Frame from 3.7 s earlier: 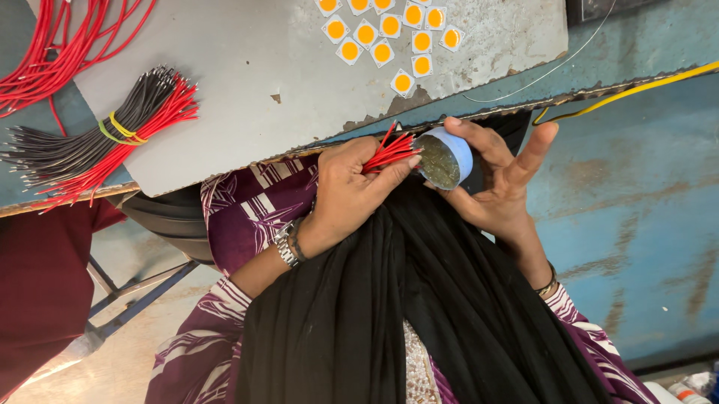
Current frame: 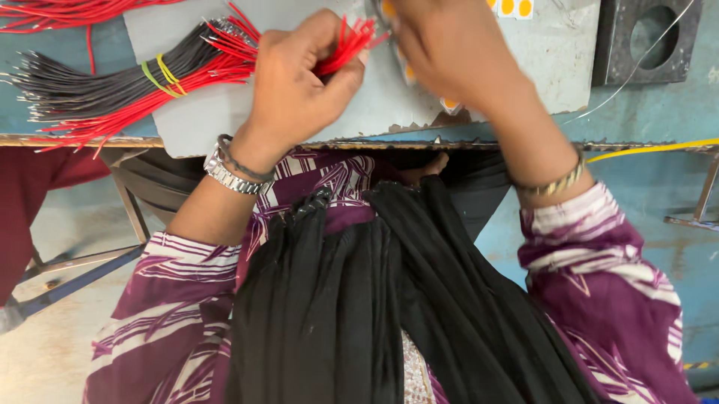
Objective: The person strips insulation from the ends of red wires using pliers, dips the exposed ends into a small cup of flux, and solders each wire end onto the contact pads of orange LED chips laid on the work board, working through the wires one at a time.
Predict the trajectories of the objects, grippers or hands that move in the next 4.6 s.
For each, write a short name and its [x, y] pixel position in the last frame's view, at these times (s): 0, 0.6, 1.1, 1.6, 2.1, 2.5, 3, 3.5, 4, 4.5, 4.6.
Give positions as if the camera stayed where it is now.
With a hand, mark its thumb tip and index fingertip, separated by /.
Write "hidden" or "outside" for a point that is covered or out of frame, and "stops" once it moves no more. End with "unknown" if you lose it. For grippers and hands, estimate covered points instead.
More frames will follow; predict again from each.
bunch of red wires: [335, 58] [327, 112] [328, 130] [349, 151] [355, 146] [361, 142] [363, 122] [359, 119] [346, 132] [351, 137] [351, 138]
orange LED chip: hidden [383, 63] [375, 97] [375, 107] [380, 104] [379, 102] [382, 95] [380, 92] [377, 100] stops
left hand: [358, 53]/[333, 57] [341, 118]/[337, 98] [349, 134]/[336, 118] [340, 143]/[335, 132] [349, 133]/[345, 127] [354, 132]/[353, 115] [370, 129]/[360, 94] [361, 121]/[348, 102] [356, 144]/[359, 101] [359, 151]/[356, 110] [356, 152]/[354, 110]

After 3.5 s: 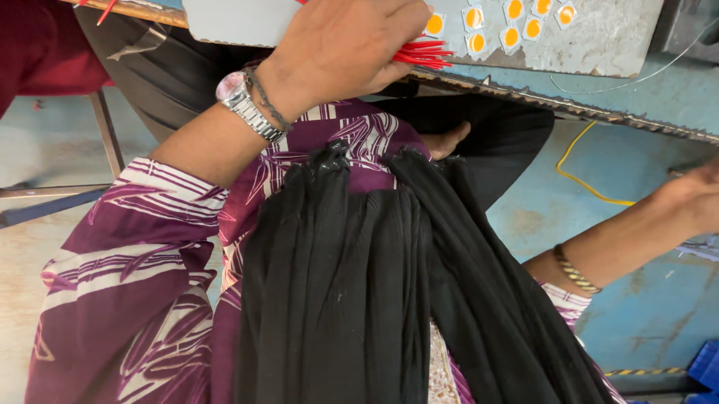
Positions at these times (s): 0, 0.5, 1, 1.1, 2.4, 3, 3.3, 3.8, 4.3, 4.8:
bunch of red wires: [404, 53] [390, 63] [395, 69] [395, 71] [393, 74] [394, 75] [402, 75] [413, 79] [420, 81] [423, 82]
yellow and blue soldering iron: hidden [650, 153] [648, 150] [648, 149] outside outside outside outside [633, 77] [626, 75]
left hand: [405, 57]/[397, 28] [396, 80]/[412, 26] [400, 88]/[408, 36] [396, 89]/[406, 36] [397, 87]/[392, 45] [399, 86]/[402, 40] [400, 92]/[423, 27] [400, 64]/[408, 40] stops

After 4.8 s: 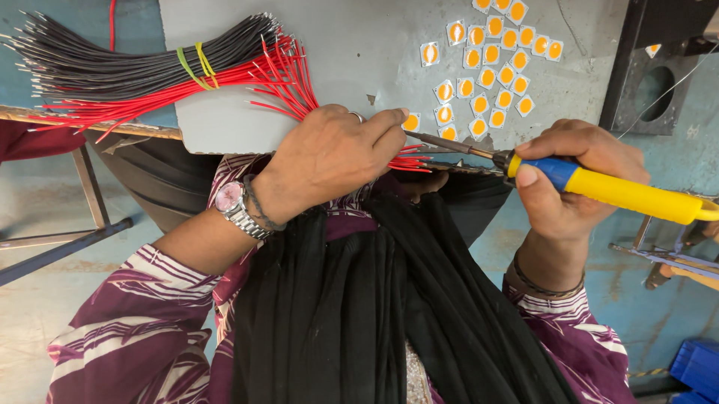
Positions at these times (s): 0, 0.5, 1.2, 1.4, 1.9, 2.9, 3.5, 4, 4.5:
bunch of red wires: [395, 160] [397, 161] [398, 163] [399, 163] [399, 163] [369, 84] [350, 73] [329, 62] [357, 93]
yellow and blue soldering iron: [550, 173] [547, 166] [552, 169] [551, 168] [562, 170] [662, 191] [577, 166] [530, 133] [499, 108]
orange LED chip: [448, 134] [448, 134] [448, 134] [448, 134] [448, 134] [448, 134] [448, 134] [448, 134] [439, 112]
left hand: [379, 144]/[381, 131] [382, 148]/[381, 136] [381, 152]/[379, 140] [382, 152]/[379, 141] [382, 150]/[380, 139] [396, 92]/[384, 70] unknown
right hand: [524, 166]/[534, 145] [524, 156]/[534, 146] [528, 159]/[536, 149] [525, 159]/[533, 148] [528, 162]/[538, 147] [641, 215]/[686, 159] [557, 180]/[589, 137] [500, 129]/[516, 109] [436, 126]/[484, 90]

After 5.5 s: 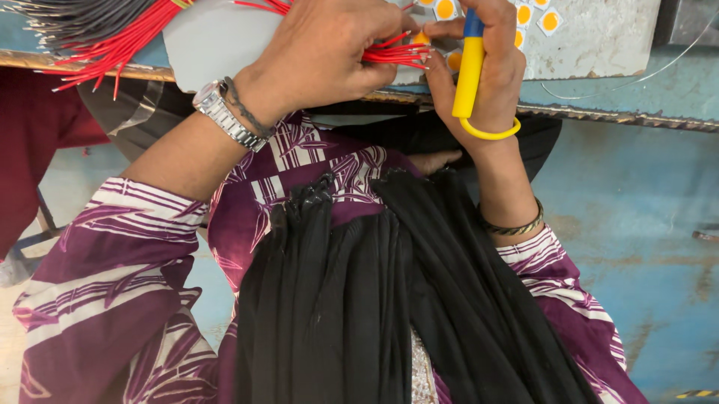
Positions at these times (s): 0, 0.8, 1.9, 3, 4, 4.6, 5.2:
bunch of red wires: [376, 52] [373, 51] [385, 54] [386, 59] stops
yellow and blue soldering iron: [474, 25] [610, 59] [566, 111] [563, 93] [565, 98] [559, 107] [575, 106]
left hand: [384, 63]/[386, 39] [386, 66]/[407, 32] [390, 68]/[402, 34] [390, 68]/[399, 39] stops
right hand: [432, 52]/[469, 10] [577, 64]/[633, 16] [547, 103]/[557, 91] [538, 87]/[544, 77] [540, 97]/[546, 79] [529, 105]/[537, 86] [552, 108]/[560, 91]

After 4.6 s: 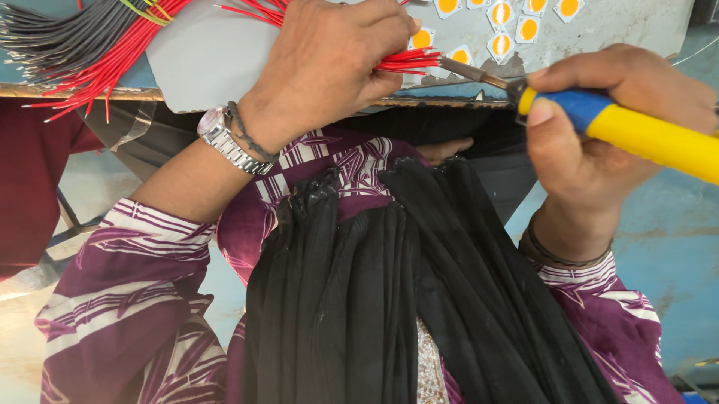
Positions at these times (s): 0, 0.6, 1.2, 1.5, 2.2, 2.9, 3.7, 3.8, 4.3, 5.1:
bunch of red wires: [389, 62] [387, 61] [298, 8] outside [331, 31] [341, 66] [323, 62] [323, 61] [329, 72] [326, 72]
yellow and blue soldering iron: [571, 110] [590, 108] [671, 74] outside outside [473, 23] [533, 42] [555, 55] [648, 132] [572, 100]
orange LED chip: hidden hidden outside outside [417, 10] outside stops
orange LED chip: [421, 39] [421, 41] outside outside stops
orange LED chip: hidden hidden outside outside [426, 36] [410, 37] [403, 46] stops
left hand: [386, 68]/[395, 36] [389, 70]/[395, 39] outside [344, 4]/outside [350, 43]/[358, 12] [356, 71]/[363, 46] [371, 93]/[371, 51] [370, 91]/[372, 52] [365, 83]/[366, 66] [369, 86]/[367, 67]
right hand: [538, 109]/[548, 86] [563, 111]/[573, 89] [650, 104]/[696, 44] [522, 19]/outside [457, 25]/outside [412, 52]/outside [457, 54]/[530, 20] [491, 62]/[561, 28] [661, 128]/[657, 102] [549, 93]/[556, 71]

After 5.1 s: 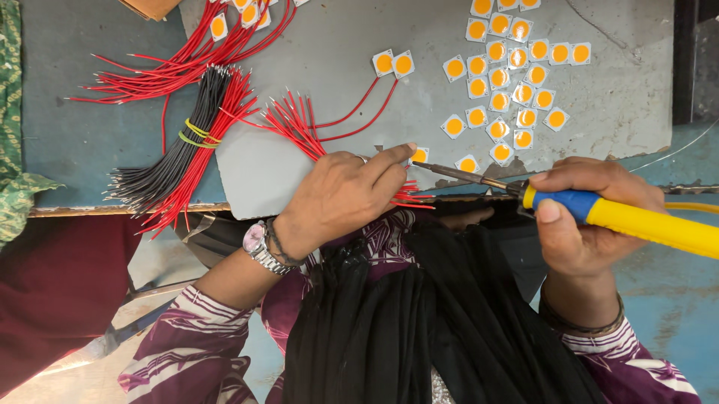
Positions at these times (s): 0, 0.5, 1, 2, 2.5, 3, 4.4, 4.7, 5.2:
bunch of red wires: [354, 180] [355, 176] [354, 174] [358, 172] [337, 132] [348, 142] [359, 155] stops
yellow and blue soldering iron: [564, 203] [552, 204] [558, 205] [593, 199] [534, 124] [491, 120] [559, 161] [626, 198] [551, 202]
orange LED chip: [419, 156] [419, 157] [420, 156] [423, 154] [387, 54] [411, 99] stops
orange LED chip: [454, 127] [454, 127] [454, 127] [454, 127] [454, 127] [432, 140] [418, 147] stops
left hand: [390, 186]/[387, 174] [393, 196]/[387, 175] [397, 194]/[393, 174] [398, 193]/[393, 174] [381, 135]/[381, 115] [392, 157]/[402, 130] [401, 182]/[391, 163] stops
right hand: [541, 200]/[548, 177] [531, 197]/[536, 179] [536, 196]/[540, 179] [575, 193]/[618, 178] [505, 137]/[507, 118] [445, 147]/[471, 125] [523, 170]/[551, 142] [638, 204]/[632, 171] [539, 197]/[541, 188]

